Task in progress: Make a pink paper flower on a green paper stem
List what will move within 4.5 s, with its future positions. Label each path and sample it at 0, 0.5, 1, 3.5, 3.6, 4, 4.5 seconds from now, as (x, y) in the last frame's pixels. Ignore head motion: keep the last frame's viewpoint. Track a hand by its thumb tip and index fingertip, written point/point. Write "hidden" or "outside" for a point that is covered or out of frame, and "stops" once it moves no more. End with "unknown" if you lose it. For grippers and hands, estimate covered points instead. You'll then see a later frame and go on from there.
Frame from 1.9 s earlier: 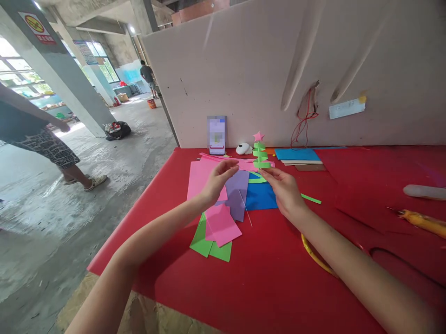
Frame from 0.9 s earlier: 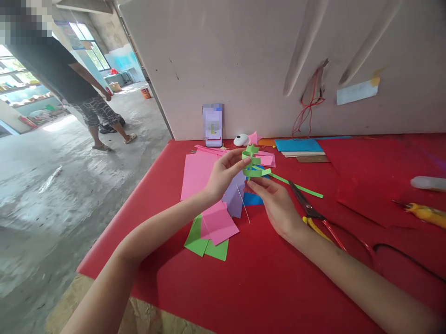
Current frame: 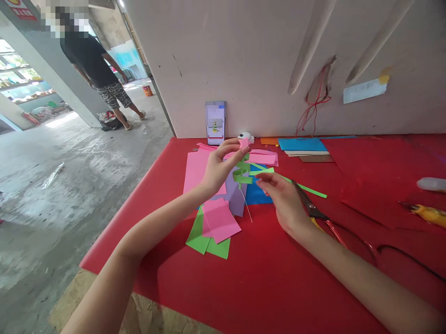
green spiral paper stem with pink star top: (243, 162) (258, 186) (273, 177) (296, 170) (301, 161) (301, 154) (296, 149)
left hand: (250, 147)/(248, 159) (274, 171)/(269, 180) (265, 162)/(273, 169) unknown
right hand: (255, 178)/(254, 177) (270, 165)/(263, 166) (287, 157)/(286, 157) (290, 202)/(279, 190) (291, 196)/(280, 186) (289, 187)/(286, 185) (278, 183)/(283, 189)

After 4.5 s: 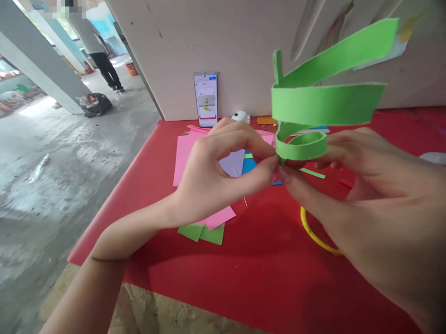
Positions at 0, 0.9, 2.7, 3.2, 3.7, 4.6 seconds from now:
green spiral paper stem with pink star top: (307, 111) (295, 116) (304, 114) (295, 121) (294, 121) (301, 122)
left hand: (277, 157)/(269, 173) (278, 154)/(267, 166) (299, 154)/(285, 158) (304, 147)/(275, 152) (262, 123)/(254, 139) (273, 159)/(276, 150)
right hand: (280, 160)/(285, 167) (277, 155)/(270, 151) (295, 161)/(290, 135) (285, 171)/(291, 145) (288, 154)/(282, 144) (290, 154)/(279, 148)

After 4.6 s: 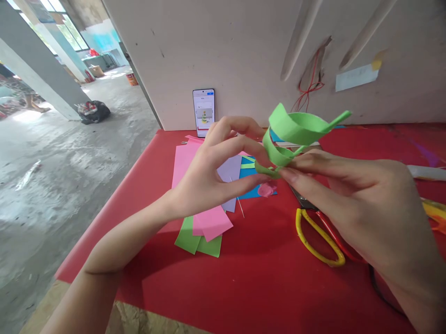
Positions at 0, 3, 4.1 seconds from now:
green spiral paper stem with pink star top: (289, 144) (290, 174) (274, 176)
left hand: (267, 175)/(268, 167) (275, 191)/(276, 194) (273, 169)/(268, 178)
right hand: (281, 171)/(271, 168) (284, 183)/(278, 177) (272, 172)/(266, 156)

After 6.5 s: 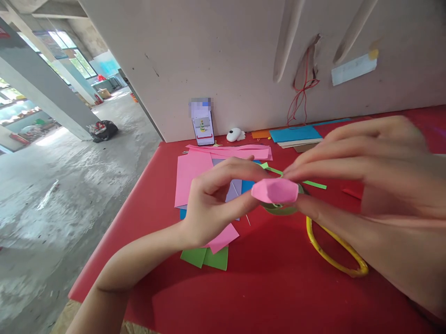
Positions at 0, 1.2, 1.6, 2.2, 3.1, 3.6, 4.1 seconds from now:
green spiral paper stem with pink star top: (278, 197) (273, 184) (281, 193) (291, 186) (279, 187) (284, 196) (279, 199)
left hand: (271, 191)/(284, 191) (274, 181)/(273, 185) (279, 194)/(270, 197) (272, 202)/(276, 210) (276, 188)/(267, 196) (280, 205)/(275, 202) (280, 208)/(268, 205)

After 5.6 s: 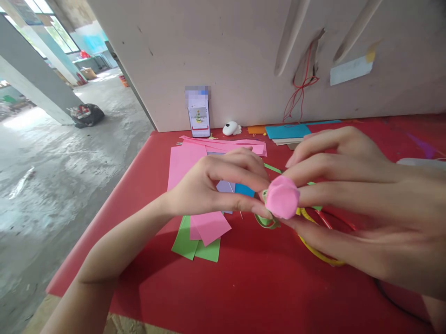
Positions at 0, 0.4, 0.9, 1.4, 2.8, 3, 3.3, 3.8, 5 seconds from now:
green spiral paper stem with pink star top: (277, 204) (278, 192) (285, 195) (286, 201) (276, 178) (274, 174) (274, 172) (290, 160) (289, 174)
left hand: (270, 216)/(259, 213) (280, 208)/(265, 206) (275, 205)/(274, 209) (272, 209)/(274, 214) (278, 195)/(265, 193) (274, 186)/(265, 187) (263, 179)/(263, 187) (276, 187)/(267, 190) (268, 188)/(263, 193)
right hand: (281, 200)/(291, 223) (281, 189)/(288, 199) (274, 197)/(285, 209) (275, 196)/(272, 210) (273, 181)/(269, 183) (274, 177)/(270, 176) (275, 174)/(268, 172) (288, 154)/(286, 154) unknown

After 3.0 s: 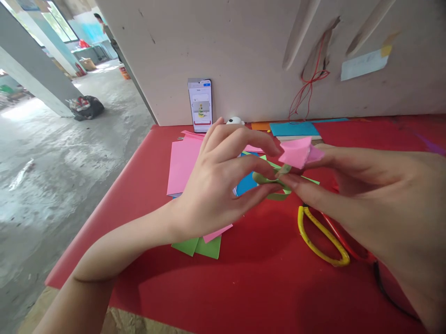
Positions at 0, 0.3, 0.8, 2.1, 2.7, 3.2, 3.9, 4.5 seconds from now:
green spiral paper stem with pink star top: (284, 172) (285, 169) (303, 156) (301, 172) (284, 165) (278, 160) (287, 155) (290, 162)
left hand: (284, 184)/(274, 185) (272, 176)/(271, 185) (286, 185)/(276, 188) (276, 186)/(271, 191) (260, 179)/(260, 187) (259, 173)/(260, 179) (260, 170)/(268, 161) (268, 170)/(268, 169)
right hand: (283, 174)/(279, 173) (285, 171)/(278, 169) (301, 150)/(299, 150) unknown

